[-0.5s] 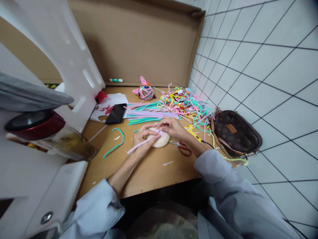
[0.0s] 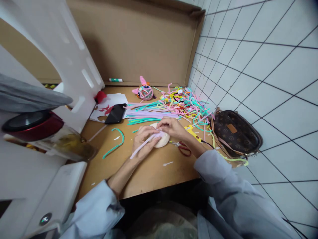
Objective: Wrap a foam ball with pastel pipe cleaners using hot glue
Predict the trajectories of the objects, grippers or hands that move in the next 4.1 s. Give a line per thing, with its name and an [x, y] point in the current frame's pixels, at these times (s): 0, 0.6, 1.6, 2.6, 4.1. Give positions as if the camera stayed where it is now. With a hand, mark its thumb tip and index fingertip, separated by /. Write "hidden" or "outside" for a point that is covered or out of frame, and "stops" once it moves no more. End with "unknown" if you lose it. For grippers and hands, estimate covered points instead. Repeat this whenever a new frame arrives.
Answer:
lilac pipe cleaner: [147, 141] [144, 128] [149, 122] [153, 122] [158, 128]
left hand: [160, 137]/[159, 133] [158, 137]/[153, 129] [153, 133]/[152, 132] [160, 139]/[155, 132] [156, 146]/[155, 135]

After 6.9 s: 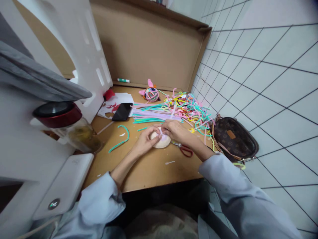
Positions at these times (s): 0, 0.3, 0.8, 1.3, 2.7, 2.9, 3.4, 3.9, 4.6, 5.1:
yellow hot glue gun: [192, 131] [192, 131] [190, 133] [188, 134] [180, 126] [180, 126] [179, 124] [180, 123] [179, 123] [185, 134]
right hand: [164, 132]/[163, 134] [165, 132]/[162, 134] [181, 134]/[175, 134] [191, 138]/[194, 138] [180, 131]/[184, 126] [181, 131]/[184, 125] [181, 129]/[183, 124] [181, 129]/[183, 124] [180, 129]/[182, 123] [187, 137]/[190, 134]

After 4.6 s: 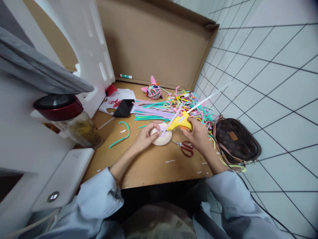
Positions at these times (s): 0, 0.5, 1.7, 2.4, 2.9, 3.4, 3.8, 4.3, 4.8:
lilac pipe cleaner: [170, 123] [170, 123] [167, 120] [167, 121] [167, 121] [167, 121] [167, 121] [166, 119] [165, 119]
yellow hot glue gun: [181, 122] [187, 134] [192, 137] stops
left hand: [161, 133]/[159, 132] [161, 132]/[159, 132] [161, 130]/[159, 130] [162, 133]/[159, 130] [161, 131]/[159, 130] [162, 131]/[158, 131] [161, 132]/[162, 128] [163, 132]/[168, 125] [163, 132]/[168, 125]
right hand: [181, 128]/[184, 122] [188, 136]/[191, 133] [161, 127]/[163, 130] [162, 128]/[165, 131] [162, 128]/[165, 131] [162, 129]/[165, 131] [163, 129]/[165, 132] [163, 130]/[162, 130] [163, 130]/[162, 130]

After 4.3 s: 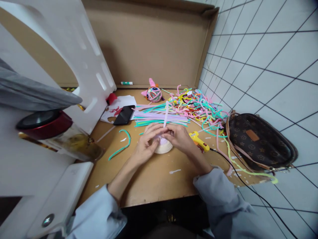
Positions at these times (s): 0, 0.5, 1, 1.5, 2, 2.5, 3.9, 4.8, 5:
lilac pipe cleaner: [165, 123] [164, 123] [155, 123] [160, 124] [160, 137] [162, 138] [162, 140] [161, 138] [160, 137]
left hand: [162, 138]/[168, 130] [163, 139]/[168, 130] [162, 138]/[163, 130] [160, 137]/[161, 131] [157, 130]/[160, 131] [159, 137]/[161, 136] [160, 144]/[160, 146] stops

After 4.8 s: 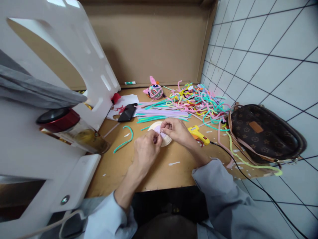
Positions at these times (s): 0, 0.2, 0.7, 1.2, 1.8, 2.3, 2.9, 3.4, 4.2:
lilac pipe cleaner: [159, 131] [159, 131] [159, 131] [159, 131] [160, 134] [153, 143] [149, 142] [149, 142] [161, 140]
left hand: [158, 136]/[157, 139] [158, 136]/[157, 139] [158, 136]/[157, 138] [159, 136]/[159, 139] [157, 133]/[155, 137] [157, 133]/[152, 129] [159, 130]/[156, 124] [159, 131]/[155, 124] [157, 130]/[153, 124]
right hand: [163, 131]/[161, 131] [162, 131]/[161, 131] [163, 131]/[161, 131] [162, 131]/[161, 131] [162, 131]/[160, 131] [161, 131]/[161, 131] [160, 130]/[160, 131] [161, 128]/[160, 131] [159, 136]/[156, 138]

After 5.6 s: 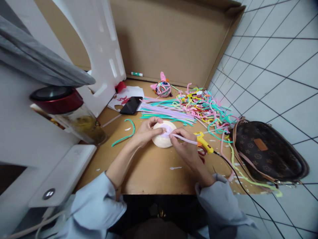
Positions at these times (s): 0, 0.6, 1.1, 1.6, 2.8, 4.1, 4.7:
lilac pipe cleaner: [176, 135] [177, 128] [176, 126] stops
right hand: [171, 135]/[171, 138] [173, 132]/[172, 132] [172, 130]/[171, 132] [172, 130]/[171, 133] [172, 131]/[172, 133] [181, 132]/[177, 131] [194, 154]/[193, 153]

